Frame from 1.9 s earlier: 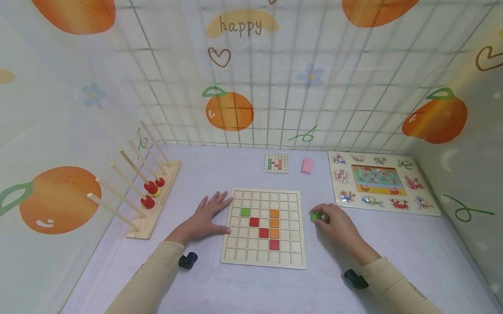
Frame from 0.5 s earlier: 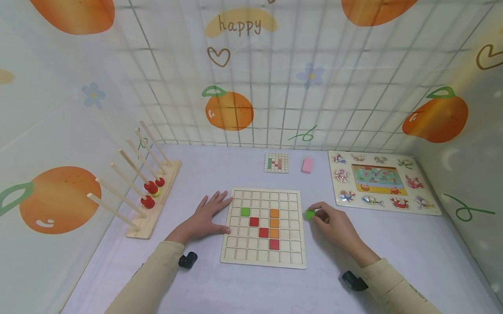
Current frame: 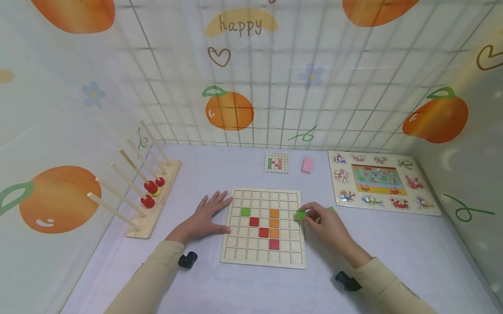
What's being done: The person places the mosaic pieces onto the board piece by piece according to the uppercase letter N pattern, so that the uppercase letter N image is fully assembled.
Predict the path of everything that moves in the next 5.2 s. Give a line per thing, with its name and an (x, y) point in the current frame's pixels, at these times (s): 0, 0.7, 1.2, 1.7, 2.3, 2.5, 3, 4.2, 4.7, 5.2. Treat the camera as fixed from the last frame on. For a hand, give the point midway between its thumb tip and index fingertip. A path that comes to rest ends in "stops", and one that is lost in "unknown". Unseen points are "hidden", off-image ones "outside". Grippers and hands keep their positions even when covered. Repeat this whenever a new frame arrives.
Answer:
green square mosaic tile: (299, 215) (282, 217) (268, 219) (255, 221) (246, 221) stops
right hand: (300, 215) (281, 217) (266, 219) (253, 220) (245, 221) (243, 220) (241, 221) (242, 222) (243, 222) (253, 222)

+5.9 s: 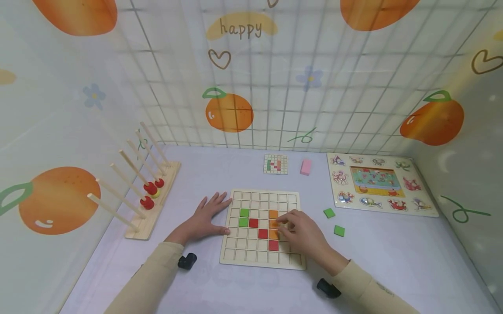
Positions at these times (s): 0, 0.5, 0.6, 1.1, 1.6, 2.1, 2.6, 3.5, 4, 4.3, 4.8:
green square mosaic tile: (339, 231) (339, 231) (339, 231) (339, 231) (339, 230) (330, 230) (317, 224) (315, 223) (314, 222) (312, 221) (309, 221)
right hand: (275, 226) (297, 227) (302, 226) (324, 226) (333, 231) (325, 230) (313, 225) (312, 224) (312, 222) stops

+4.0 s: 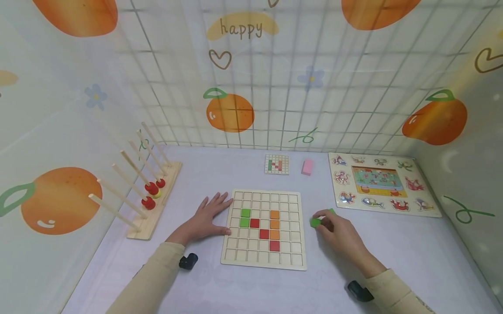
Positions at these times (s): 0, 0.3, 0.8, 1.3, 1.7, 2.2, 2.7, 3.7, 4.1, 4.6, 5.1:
green square mosaic tile: (315, 222) (314, 222) (310, 222) (300, 223) (289, 224) (276, 225) (264, 228) (244, 232) stops
right hand: (314, 222) (313, 220) (310, 220) (300, 223) (288, 224) (275, 226) (263, 227) (242, 232) stops

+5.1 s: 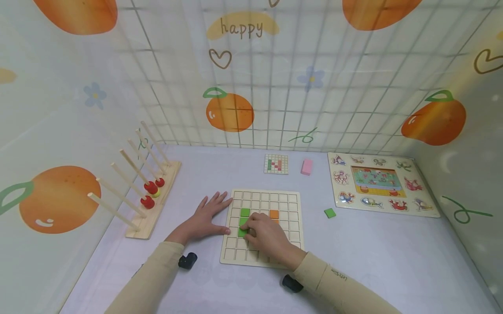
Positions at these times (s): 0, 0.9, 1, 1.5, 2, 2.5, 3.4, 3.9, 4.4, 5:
right hand: (241, 233) (241, 233) (242, 232) (251, 232) (267, 232) (291, 229) (323, 213) (327, 213) (321, 217) (319, 218)

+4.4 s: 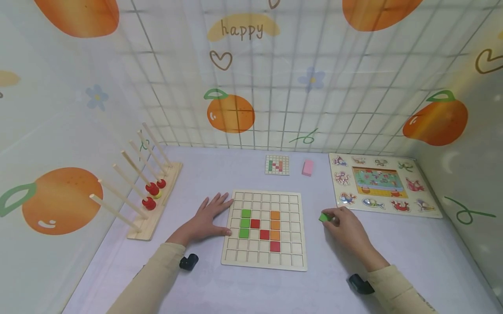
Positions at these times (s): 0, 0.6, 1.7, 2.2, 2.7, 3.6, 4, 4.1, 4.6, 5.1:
green square mosaic tile: (324, 218) (322, 218) (320, 218) (315, 218) (308, 220) (286, 232) (275, 236) (274, 237) (260, 241) (248, 244)
right hand: (322, 218) (321, 219) (319, 218) (315, 217) (308, 220) (286, 232) (276, 236) (273, 237) (260, 240) (247, 243)

